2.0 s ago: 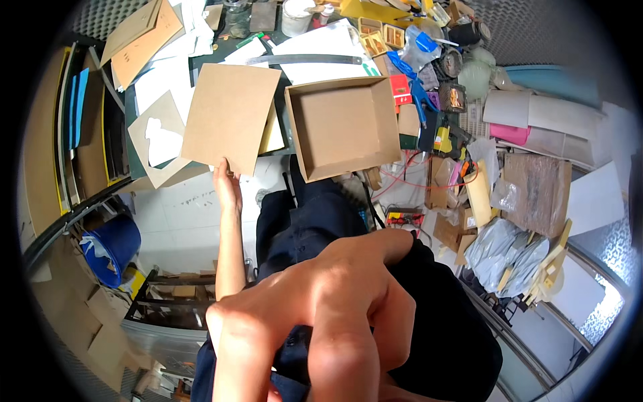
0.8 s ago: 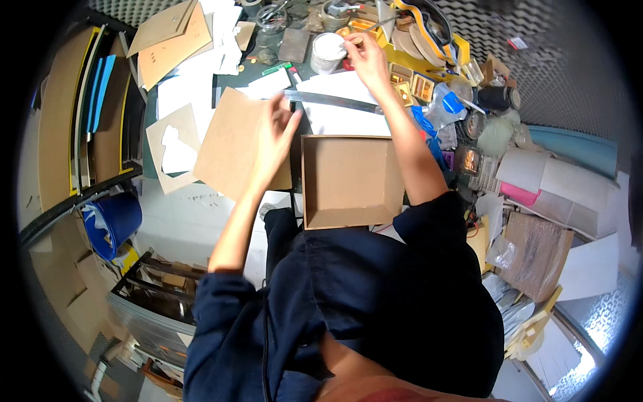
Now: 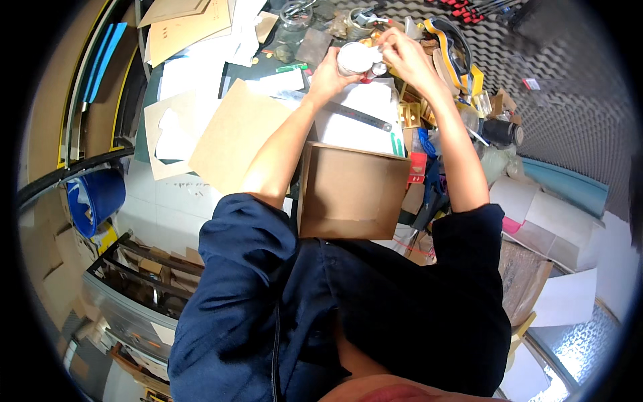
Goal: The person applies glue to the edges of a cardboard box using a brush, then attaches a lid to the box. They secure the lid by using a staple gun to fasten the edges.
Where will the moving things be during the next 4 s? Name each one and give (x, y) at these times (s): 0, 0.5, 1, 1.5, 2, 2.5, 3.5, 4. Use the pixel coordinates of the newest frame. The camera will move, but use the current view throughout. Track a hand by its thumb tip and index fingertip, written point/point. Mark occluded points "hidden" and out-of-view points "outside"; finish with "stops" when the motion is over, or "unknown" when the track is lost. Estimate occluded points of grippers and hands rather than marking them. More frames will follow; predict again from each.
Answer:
wooden-handled glue brush: (382, 47) (389, 42) (383, 43) (428, 69) (380, 53) (382, 46) (386, 53) (427, 74)
left hand: (364, 78)/(342, 54) (364, 76)/(341, 54) (363, 76)/(338, 55) (361, 73)/(333, 53) (352, 75)/(328, 44) (352, 75)/(332, 51) (350, 79)/(324, 51) (345, 88)/(333, 69)
right hand: (382, 44)/(383, 42) (396, 34)/(398, 41) (388, 32)/(391, 42) (454, 68)/(439, 71) (380, 52)/(383, 48) (384, 48)/(386, 42) (397, 43)/(394, 52) (446, 77)/(440, 79)

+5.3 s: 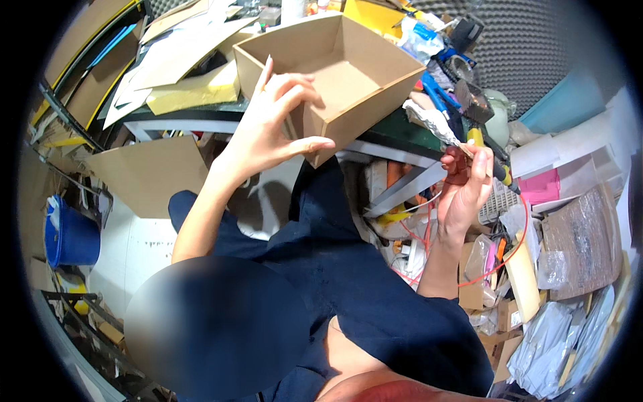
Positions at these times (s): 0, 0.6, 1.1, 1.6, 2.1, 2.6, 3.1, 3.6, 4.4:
wooden-handled glue brush: (448, 136) (399, 134) (409, 119) (413, 119) (411, 116) (425, 105) (448, 95) (445, 94) (456, 96)
left hand: (331, 144)/(316, 105) (326, 136)/(310, 106) (326, 137)/(307, 108) (319, 137)/(303, 109) (303, 136)/(287, 108) (295, 138)/(280, 109) stops
right hand: (483, 153)/(467, 148) (411, 147)/(429, 141) (414, 134)/(433, 130) (426, 120)/(437, 123) (425, 116)/(437, 118) (440, 102)/(447, 108) (457, 96)/(462, 103) (452, 98)/(457, 105) (459, 97)/(465, 104)

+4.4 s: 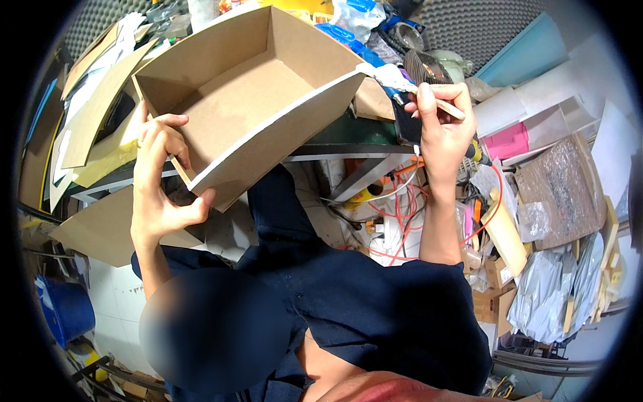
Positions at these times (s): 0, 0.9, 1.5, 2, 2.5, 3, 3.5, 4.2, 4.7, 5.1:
open brown cardboard box: hidden (252, 107) (243, 87) (239, 86) (231, 96) (230, 98) (237, 92) (245, 90) stops
wooden-handled glue brush: (412, 89) (440, 103) (437, 114) (412, 125) (340, 161) (344, 133) (351, 133) (408, 105) (368, 110) (364, 123)
right hand: (418, 91)/(425, 98) (462, 112)/(458, 104) (461, 129)/(463, 116) (458, 154)/(442, 136) (354, 179)/(371, 160) (355, 145)/(369, 137) (357, 149)/(373, 140) (431, 114)/(431, 112) (377, 117)/(383, 113) (377, 132)/(383, 126)

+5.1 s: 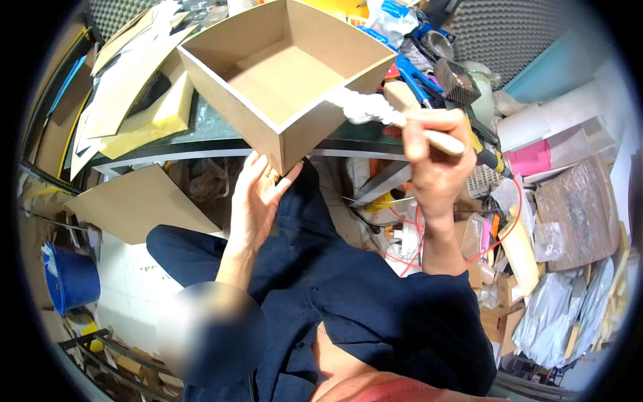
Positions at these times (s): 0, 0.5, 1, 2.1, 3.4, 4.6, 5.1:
open brown cardboard box: (285, 78) (283, 82) (282, 82) (275, 87) (273, 87) (255, 115) (254, 114)
wooden-handled glue brush: (397, 119) (413, 102) (404, 100) (418, 98) (446, 68) (395, 168) (372, 177)
left hand: (259, 158)/(276, 142) (263, 167)/(259, 146) (260, 166)/(257, 146) (239, 174)/(238, 152) (245, 172)/(217, 148) (201, 169)/(238, 146) (208, 169)/(238, 146)
right hand: (408, 128)/(414, 123) (419, 107)/(426, 105) (418, 104)/(422, 104) (429, 100)/(434, 103) (466, 84)/(460, 77) (428, 192)/(429, 166) (394, 194)/(408, 172)

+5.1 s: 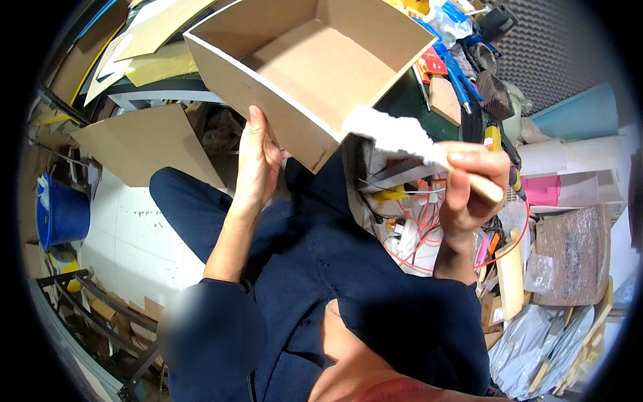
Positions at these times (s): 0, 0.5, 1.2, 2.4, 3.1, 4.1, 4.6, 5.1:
wooden-handled glue brush: (430, 153) (428, 160) (464, 101) (440, 140) outside outside (461, 121) (456, 108)
left hand: (250, 109)/(280, 98) (249, 111)/(281, 100) (248, 113)/(275, 104) (249, 114)/(270, 104) (253, 116)/(278, 108) (253, 115)/(282, 111) (239, 129)/(264, 116) (232, 129)/(261, 115)
right hand: (449, 173)/(462, 157) (441, 182)/(456, 165) (490, 124)/(485, 107) (461, 159)/(463, 146) outside outside (486, 140)/(487, 134) (474, 125)/(479, 119)

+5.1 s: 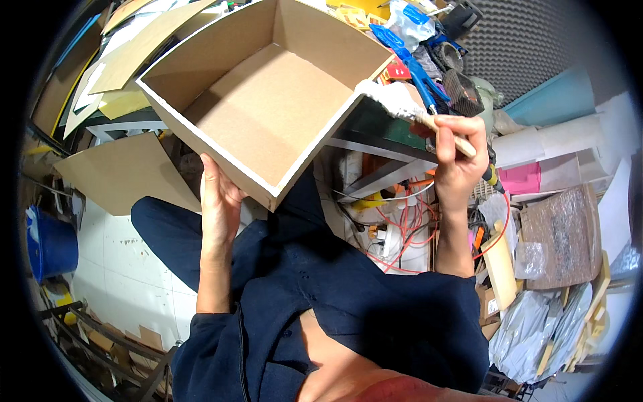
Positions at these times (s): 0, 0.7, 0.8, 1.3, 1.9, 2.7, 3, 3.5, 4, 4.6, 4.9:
open brown cardboard box: (264, 100) (265, 100) (265, 99) (264, 97) (263, 98) (266, 99) (264, 98) (274, 102) (294, 110) (287, 82) (286, 85)
wooden-handled glue brush: (416, 115) (426, 104) (428, 101) (428, 83) (438, 77) (425, 96) (384, 167) (436, 83) (456, 115) (393, 150) outside
left hand: (200, 158)/(228, 140) (197, 163)/(226, 142) (196, 161)/(225, 141) (196, 164)/(221, 143) (197, 165)/(221, 144) (199, 160)/(225, 139) (199, 162)/(224, 140) (224, 171)/(249, 153) (208, 158)/(216, 154) (217, 122)/(209, 116) (328, 198)/(237, 133)
right hand: (436, 130)/(442, 123) (448, 111)/(448, 110) (449, 105)/(449, 104) (453, 90)/(448, 90) (457, 78)/(452, 79) (445, 105)/(445, 106) (410, 187)/(415, 168) (453, 86)/(446, 76) (457, 147)/(460, 133) (395, 194)/(410, 173) outside

